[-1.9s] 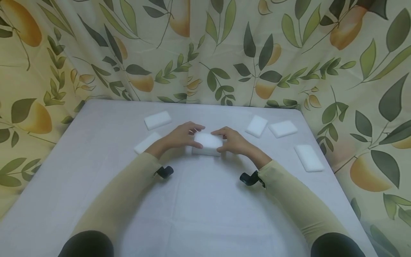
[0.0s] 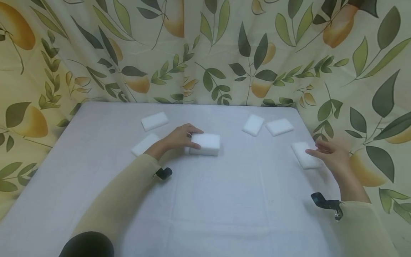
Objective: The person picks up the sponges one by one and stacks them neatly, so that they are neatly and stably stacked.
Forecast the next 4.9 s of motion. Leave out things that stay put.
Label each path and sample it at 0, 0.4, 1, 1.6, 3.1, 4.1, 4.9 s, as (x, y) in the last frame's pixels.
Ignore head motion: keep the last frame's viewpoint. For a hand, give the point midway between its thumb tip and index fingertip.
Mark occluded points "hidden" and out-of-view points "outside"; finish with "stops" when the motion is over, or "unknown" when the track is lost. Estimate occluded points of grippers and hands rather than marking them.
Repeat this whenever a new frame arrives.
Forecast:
white rectangular sponge: (305, 155) (305, 155) (305, 155) (305, 155) (294, 149) (286, 140) (272, 128)

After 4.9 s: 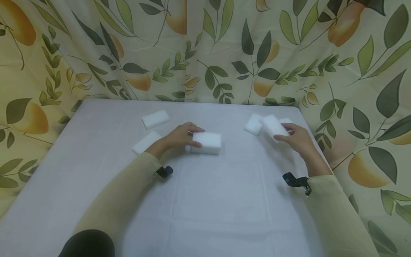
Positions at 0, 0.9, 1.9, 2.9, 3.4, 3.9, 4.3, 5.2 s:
white rectangular sponge: (274, 128) (253, 123) (237, 122) (223, 129) (218, 131) (214, 132) (212, 135) (208, 136)
right hand: (285, 130) (264, 126) (249, 124) (236, 130) (232, 132) (228, 133) (225, 135) (221, 136)

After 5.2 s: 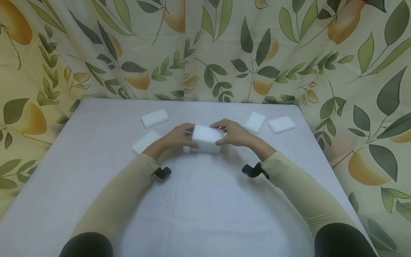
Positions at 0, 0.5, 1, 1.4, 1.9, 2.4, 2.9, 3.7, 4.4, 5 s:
right hand: (221, 135) (220, 136) (219, 136) (220, 136) (222, 136) (249, 122) (287, 113) (292, 121) (292, 122) (292, 124)

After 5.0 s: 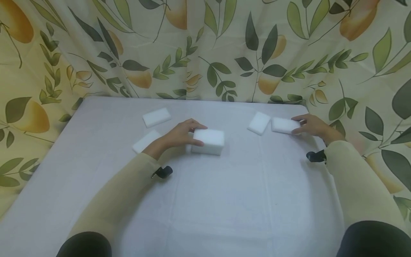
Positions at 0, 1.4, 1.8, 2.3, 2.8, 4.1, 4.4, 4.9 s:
white rectangular sponge: (286, 126) (284, 121) (274, 122) (264, 125) (256, 127) (227, 130) (223, 130) (215, 133)
right hand: (299, 126) (296, 121) (286, 122) (277, 124) (270, 126) (242, 128) (237, 128) (230, 131)

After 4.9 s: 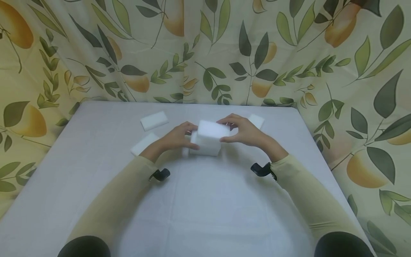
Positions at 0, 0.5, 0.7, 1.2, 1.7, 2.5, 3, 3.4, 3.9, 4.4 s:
white rectangular sponge: (213, 131) (209, 133) stops
right hand: (226, 132) (222, 134) stops

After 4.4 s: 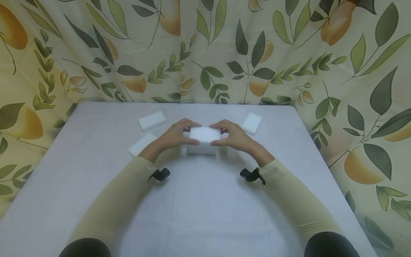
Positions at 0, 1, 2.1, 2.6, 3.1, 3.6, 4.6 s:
right hand: (218, 135) (264, 113) (265, 118) (264, 119) (265, 118) (266, 118) (271, 119)

